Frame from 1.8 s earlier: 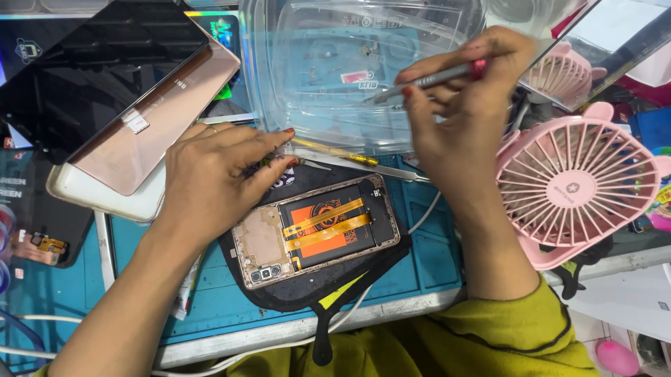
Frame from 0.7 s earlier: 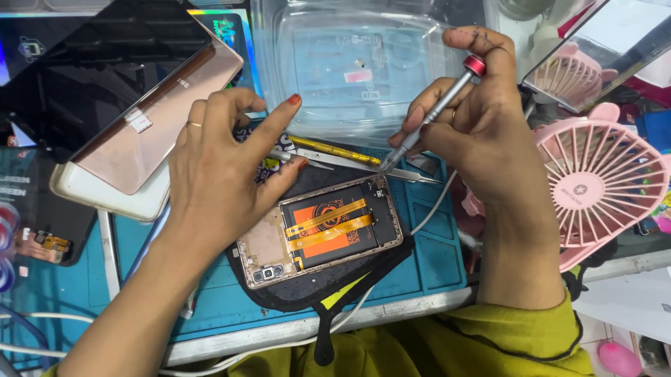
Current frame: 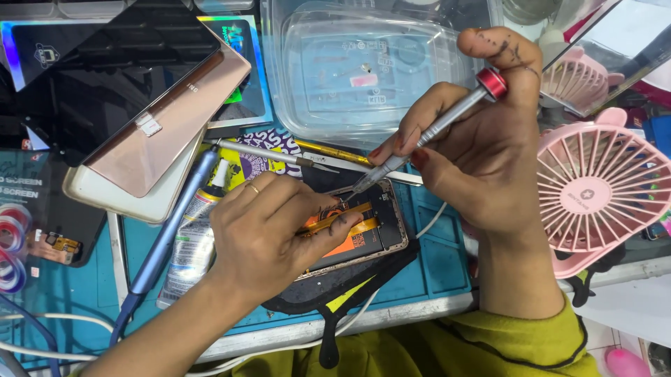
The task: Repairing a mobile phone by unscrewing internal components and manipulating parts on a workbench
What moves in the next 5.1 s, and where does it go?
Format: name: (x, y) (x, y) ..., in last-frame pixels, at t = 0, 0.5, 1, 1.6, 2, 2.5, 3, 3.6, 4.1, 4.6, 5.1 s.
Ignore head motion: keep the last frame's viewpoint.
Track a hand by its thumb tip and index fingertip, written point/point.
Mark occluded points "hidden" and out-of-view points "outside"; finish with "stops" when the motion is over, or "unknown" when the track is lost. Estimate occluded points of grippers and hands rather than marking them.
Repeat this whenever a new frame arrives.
silver screwdriver with red cap: (428, 136) (437, 128) (436, 120) (432, 121) (419, 127) (402, 127) (411, 139) (405, 137) (403, 138) (411, 143) (402, 146)
left hand: (358, 209)/(328, 205) (345, 210)/(336, 209) (353, 237)/(345, 229) (351, 236)/(345, 228) (322, 192)/(319, 191) (304, 182)/(301, 177) (293, 173)/(289, 167) (282, 165)/(278, 162) (283, 164)/(277, 162) (283, 164)/(279, 162) (268, 151)/(262, 151)
right hand: (406, 148)/(466, 55) (422, 149)/(440, 55) (427, 129)/(453, 46) (417, 134)/(441, 51) (402, 131)/(444, 51) (402, 127)/(458, 59) (402, 140)/(482, 92) (395, 135)/(471, 89) (394, 136)/(469, 88) (398, 142)/(480, 96) (374, 148)/(454, 101)

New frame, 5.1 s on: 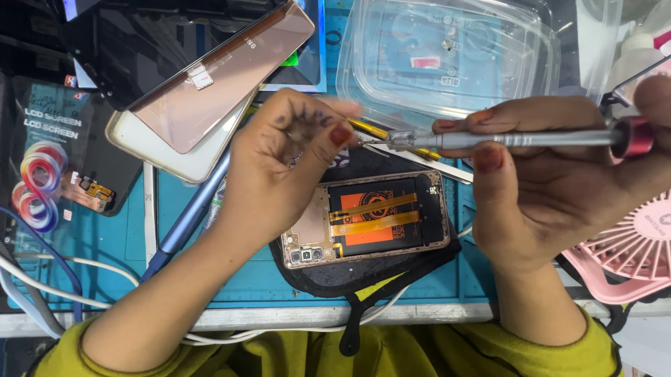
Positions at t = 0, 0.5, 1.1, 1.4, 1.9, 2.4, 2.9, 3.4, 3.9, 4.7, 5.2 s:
silver screwdriver with red cap: (514, 139) (383, 183) (345, 186) (340, 184) (330, 181) (341, 177) (334, 183) (338, 182) (338, 179) (541, 161) (532, 169)
left hand: (335, 125)/(330, 124) (310, 104)/(304, 106) (300, 96)/(291, 102) (267, 76)/(261, 81) (256, 74)/(251, 80) (262, 76)/(252, 86) (272, 82)/(262, 88) (283, 88)/(274, 100) (317, 113)/(305, 123) (371, 164)/(365, 152) (371, 165)/(364, 154)
right hand: (465, 138)/(620, 92) (370, 193)/(403, 157) (348, 195)/(330, 150) (320, 197)/(300, 160) (320, 198)/(317, 153) (323, 193)/(327, 141) (318, 192)/(326, 145) (313, 199)/(317, 144) (323, 187)/(331, 142) (432, 192)/(535, 168) (467, 181)/(644, 215)

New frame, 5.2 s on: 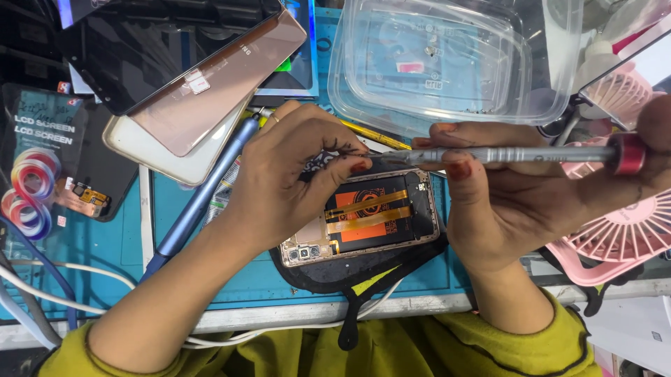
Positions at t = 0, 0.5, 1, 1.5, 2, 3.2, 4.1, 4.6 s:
silver screwdriver with red cap: (508, 155) (580, 140) (522, 161) (497, 162) (473, 166) (464, 155) (491, 178) (538, 134)
clear plastic container: (438, 65) (438, 65) (438, 65) (438, 65) (438, 65) (438, 65) (458, 64) (455, 67)
left hand: (364, 158)/(357, 148) (383, 284)/(404, 174) (351, 263)/(379, 178) (355, 262)/(381, 178) (355, 265)/(380, 179) (370, 269)/(380, 178) (352, 142)/(367, 119) (343, 143)/(362, 126)
right hand: (453, 171)/(600, 185) (496, 144)/(511, 130) (465, 165)/(582, 118) (453, 169)/(549, 133) (446, 182)/(513, 133) (441, 177)/(487, 125) (491, 174)/(513, 161) (537, 127)/(578, 136)

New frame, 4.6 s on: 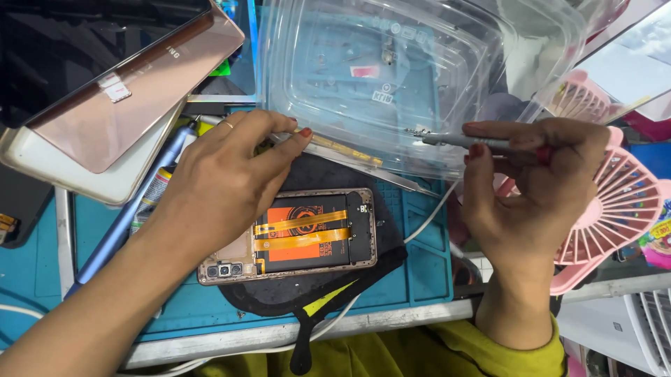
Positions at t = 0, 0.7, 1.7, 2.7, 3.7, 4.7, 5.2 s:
silver screwdriver with red cap: (482, 145) (467, 135) (452, 163) (554, 141) (488, 134) (488, 143) (454, 155)
clear plastic container: (404, 71) (403, 72) (387, 79) (405, 54) (408, 67) (397, 56) (394, 70)
left hand: (286, 154)/(303, 135) (288, 155)/(302, 136) (344, 199)/(327, 163) (316, 106)/(325, 94) (332, 131)/(318, 133) (344, 143)/(327, 121) (366, 188)/(352, 165)
right hand: (482, 137)/(521, 148) (470, 132)/(511, 138) (461, 161)/(532, 163) (553, 149)/(627, 196) (489, 136)/(527, 128) (501, 144)/(568, 148) (471, 157)/(523, 147)

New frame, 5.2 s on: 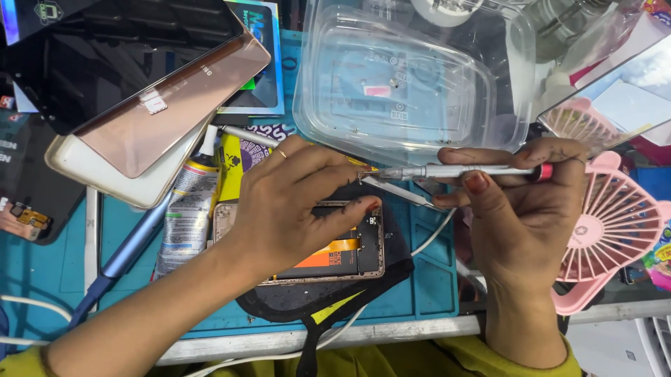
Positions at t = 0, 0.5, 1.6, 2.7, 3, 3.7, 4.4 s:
silver screwdriver with red cap: (459, 172) (457, 175) (455, 206) (417, 229) (423, 216) (422, 216) (427, 220)
left hand: (376, 199)/(363, 178) (357, 183)/(362, 174) (352, 200)/(350, 203) (352, 205)/(352, 200) (351, 204)/(350, 202) (351, 205)/(351, 203) (358, 204)/(354, 202)
right hand: (476, 174)/(524, 166) (474, 177)/(524, 172) (457, 198)/(492, 187) (410, 247)/(434, 214) (403, 241)/(444, 190) (400, 239)/(446, 191) (410, 230)/(475, 205)

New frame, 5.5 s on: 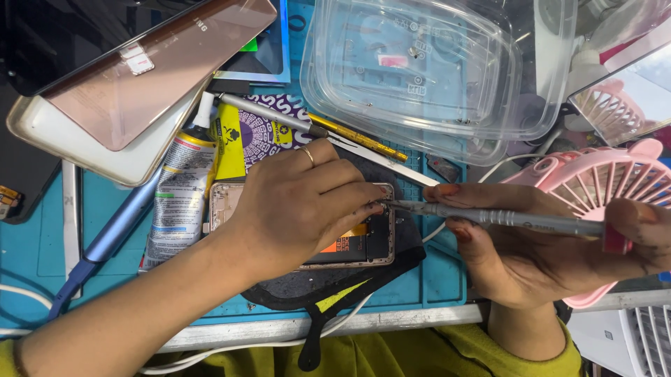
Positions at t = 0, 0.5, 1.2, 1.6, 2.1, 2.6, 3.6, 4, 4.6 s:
silver screwdriver with red cap: (508, 219) (519, 217) (527, 206) (525, 207) (523, 208) (468, 219) (471, 203) (460, 199) (464, 197)
opened phone with orange battery: (323, 239) (323, 239) (323, 239) (323, 239) (323, 239) (323, 239) (323, 239) (303, 222) (302, 223)
left hand: (378, 201)/(381, 191) (384, 199)/(384, 197) (373, 185)/(374, 219) (374, 189)/(381, 216) (376, 188)/(385, 210) (358, 163)/(371, 162) (368, 188)/(380, 185) (376, 226)/(378, 220) (375, 234)/(377, 228)
right hand: (476, 217)/(645, 248) (481, 216)/(670, 255) (486, 209)/outside (489, 210)/outside (485, 210)/(665, 226) (435, 219)/(524, 186) (434, 222)/(509, 167) (430, 222)/(503, 156) (433, 218)/(511, 152)

